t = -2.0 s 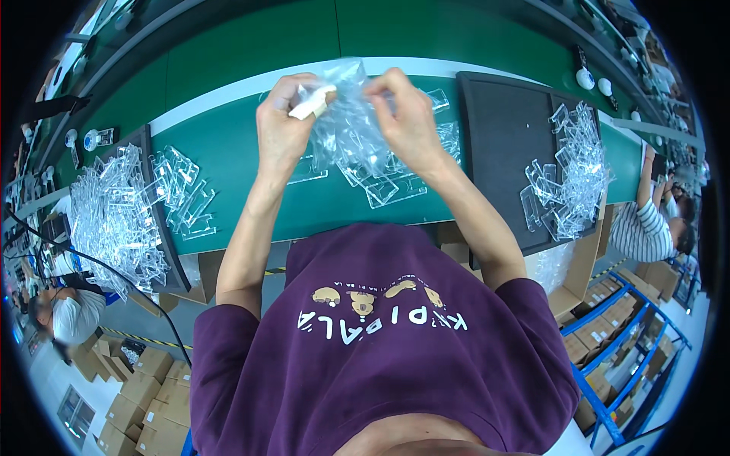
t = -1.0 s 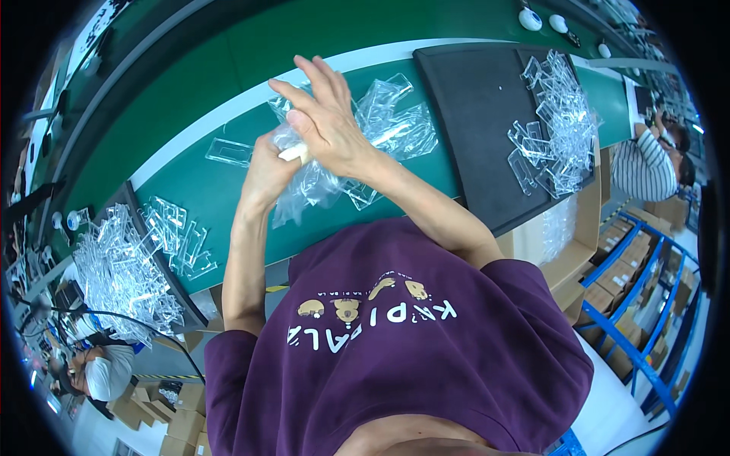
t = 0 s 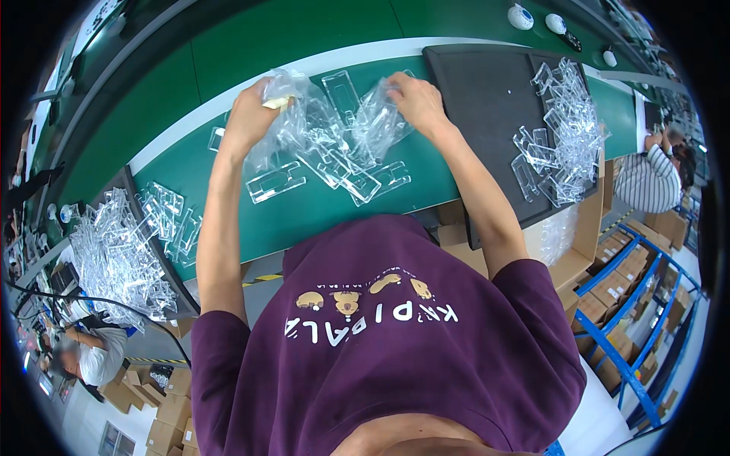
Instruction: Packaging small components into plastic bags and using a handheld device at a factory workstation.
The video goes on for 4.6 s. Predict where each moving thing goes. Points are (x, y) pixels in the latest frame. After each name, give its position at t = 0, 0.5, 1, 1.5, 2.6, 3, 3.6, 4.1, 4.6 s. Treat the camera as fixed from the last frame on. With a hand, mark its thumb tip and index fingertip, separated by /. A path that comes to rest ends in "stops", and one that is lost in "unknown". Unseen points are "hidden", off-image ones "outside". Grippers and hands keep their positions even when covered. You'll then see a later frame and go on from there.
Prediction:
bunch of clear plastic bags: (291, 120) (231, 185) (299, 278) hidden hidden hidden hidden hidden hidden
clear plastic bag: (379, 120) (423, 133) hidden hidden hidden hidden hidden hidden hidden
white and black handheld fan: (520, 15) (520, 15) (520, 15) (520, 15) (520, 15) (520, 15) outside (282, 49) (284, 69)
clear plastic cover: (218, 138) (218, 138) (218, 138) (218, 138) (250, 134) (331, 43) (469, 88) (323, 65) (320, 86)
left hand: (288, 102)/(283, 88) (231, 183)/(229, 161) (283, 274)/(282, 258) (172, 295)/(171, 295) (176, 319)/(171, 323) (256, 256)/(243, 243) outside (223, 33)/(253, 18) (220, 45)/(272, 20)
right hand: (397, 93)/(398, 84) (463, 107)/(470, 102) (312, 233)/(297, 228) (285, 209)/(284, 205) (263, 121)/(241, 120) (339, 65)/(336, 53) (487, 85)/(454, 75) (333, 89)/(342, 40) (325, 110)/(337, 53)

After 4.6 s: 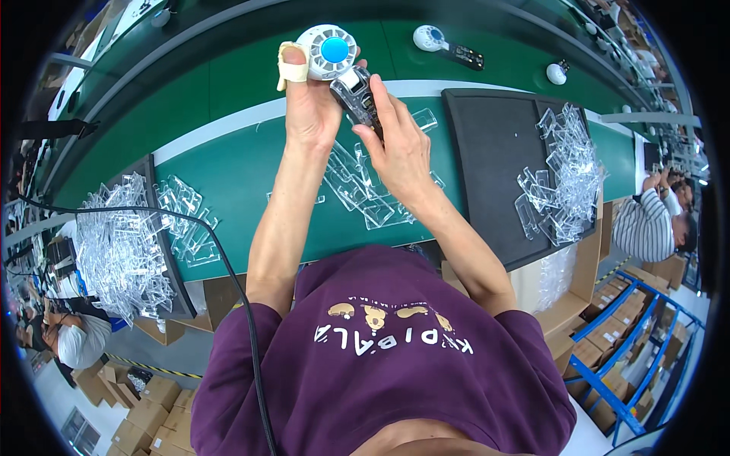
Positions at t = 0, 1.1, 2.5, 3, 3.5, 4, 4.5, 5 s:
white and black handheld fan: (344, 78) (354, 124) (217, 57) stops
white and black handheld fan: (444, 46) (444, 46) (334, 45) (359, 46) (359, 69) (343, 79) (244, 49) (244, 49)
white and black handheld fan: (558, 73) (558, 73) (558, 73) (558, 73) (558, 73) (558, 73) (558, 73) (405, 46)
clear plastic cover: (362, 105) (389, 110) hidden hidden hidden hidden hidden hidden
clear plastic cover: (417, 121) (417, 121) (404, 82) (384, 62) (400, 83) (400, 80) hidden hidden
clear plastic cover: hidden hidden (403, 166) (403, 166) (403, 166) (403, 166) (403, 180) (462, 105)
left hand: (288, 48)/(328, 41) (399, 117)/(361, 74) (333, 20)/(307, 29) (361, 14)/(334, 13) (389, 56)/(376, 43) (395, 52)/(385, 40) (396, 45)/(361, 34) (421, 38)/(386, 13)
right hand: (359, 129)/(379, 79) (414, 85)/(389, 94) (415, 109)/(421, 78) (396, 85)/(404, 48) (406, 85)/(413, 65) (434, 69)/(410, 77) (419, 170)/(406, 158) (466, 124)/(457, 109)

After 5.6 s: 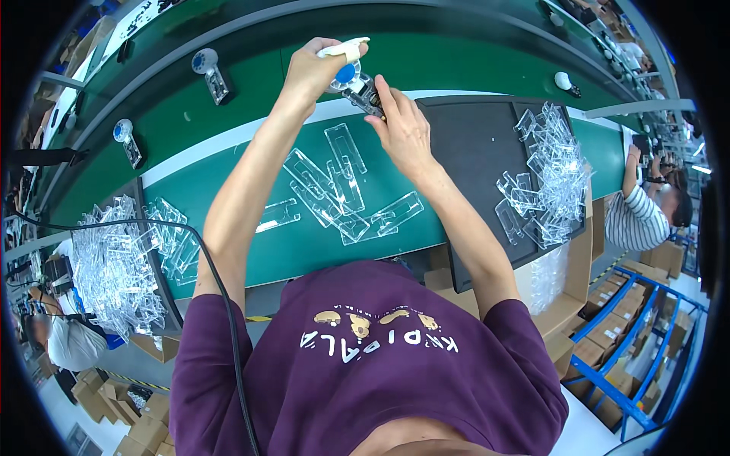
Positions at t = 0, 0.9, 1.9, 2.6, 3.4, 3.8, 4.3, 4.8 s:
white and black handheld fan: (356, 84) (406, 140) hidden hidden hidden hidden hidden hidden
clear plastic cover: (367, 98) (389, 136) hidden hidden hidden hidden hidden hidden
bundle of bagged clear covers: hidden hidden (580, 307) (532, 267) (541, 273) (537, 279) (536, 273) (548, 284)
left hand: (364, 50)/(344, 51) (394, 128)/(382, 100) (540, 294)/(576, 280) (536, 237)/(526, 220) (534, 267)/(532, 243) (540, 262)/(535, 241) (545, 273)/(542, 250) (548, 289)/(542, 272)
right hand: (371, 118)/(381, 82) (423, 103)/(393, 112) (561, 294)/(548, 300) (534, 289)/(534, 299) (530, 278)/(531, 279) (520, 298)/(524, 309) (540, 276)/(533, 278) (546, 285)/(543, 276)

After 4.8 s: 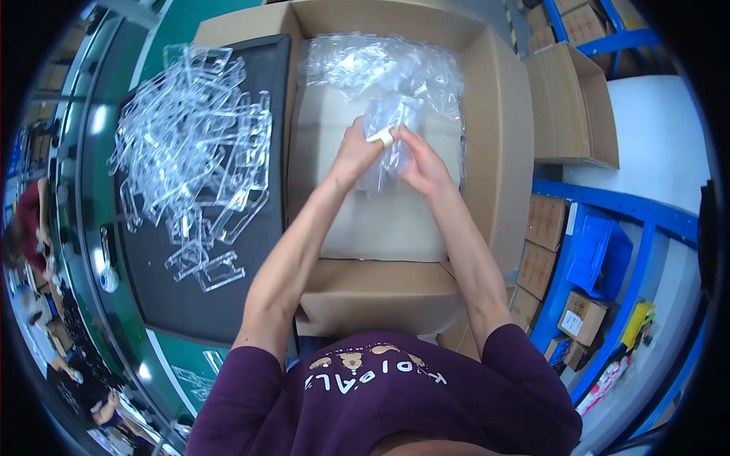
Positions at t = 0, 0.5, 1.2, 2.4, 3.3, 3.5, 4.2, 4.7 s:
bundle of bagged clear covers: (388, 137) (179, 404) (202, 429) outside outside (232, 442) outside outside
clear plastic bags: hidden hidden hidden hidden (236, 441) (226, 424) (205, 448) (218, 417)
left hand: (401, 134)/(378, 121) (205, 393)/(168, 365) (201, 418)/(197, 411) outside outside/(223, 453) (225, 433)/(226, 430) (227, 444)/(225, 443) (241, 453)/(230, 448)
right hand: (399, 127)/(384, 123) (198, 374)/(185, 359) (194, 406)/(190, 399) (196, 440)/(195, 440) (221, 434)/(219, 435) (218, 420)/(213, 423) (191, 444)/(191, 443) (201, 411)/(194, 409)

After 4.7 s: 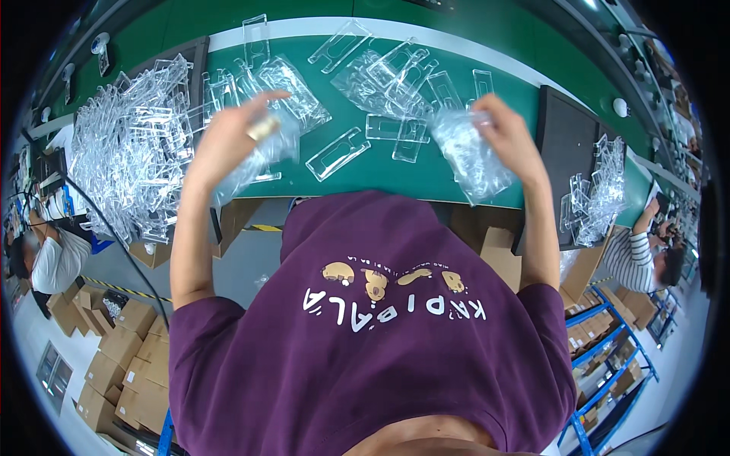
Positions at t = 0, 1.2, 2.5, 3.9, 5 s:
white and black handheld fan: (474, 3) (474, 3) (474, 3) (277, 131) (354, 15)
bundle of bagged clear covers: (260, 142) (224, 116) (204, 253) hidden hidden
clear plastic bags: (471, 154) (448, 152) hidden hidden hidden
clear plastic cover: hidden hidden (330, 53) (321, 140) (370, 41)
left hand: (268, 125)/(277, 98) (244, 97)/(246, 90) (197, 259)/(199, 258) (237, 117)/(256, 93) outside
right hand: (480, 124)/(473, 102) (431, 128)/(426, 120) (331, 25)/(329, 22) (329, 162)/(332, 117) (355, 52)/(389, 18)

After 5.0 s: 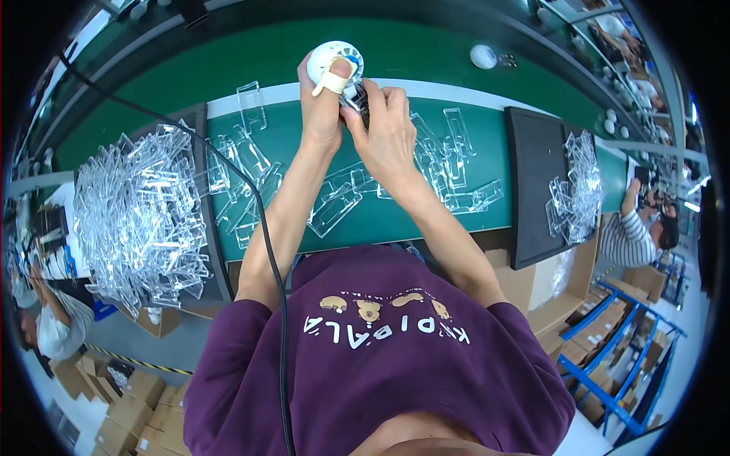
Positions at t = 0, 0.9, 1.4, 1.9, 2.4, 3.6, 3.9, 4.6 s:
white and black handheld fan: (344, 80) (397, 147) (336, 29) (301, 30) (301, 30) (301, 30) hidden hidden
white and black handheld fan: (490, 58) (490, 58) (490, 58) (489, 44) (536, 83) (475, 48) hidden hidden
clear plastic cover: (357, 100) (418, 136) hidden hidden hidden hidden hidden hidden
clear plastic cover: (459, 132) (459, 132) (456, 131) (504, 102) (499, 86) (430, 48) hidden hidden
bundle of bagged clear covers: hidden hidden hidden hidden hidden (588, 281) (564, 279) (558, 275)
left hand: (336, 61)/(328, 54) (441, 133)/(425, 109) (352, 31)/(318, 27) (442, 31)/(408, 20) (498, 50)/(466, 40) (435, 23)/(421, 23) (512, 78)/(505, 64) (550, 251)/(552, 241)
right hand: (346, 112)/(370, 78) (439, 106)/(413, 113) (463, 136)/(449, 124) (503, 118)/(504, 93) (488, 98)/(508, 73) (562, 239)/(557, 235) (551, 279)/(550, 283) (541, 270)/(541, 276)

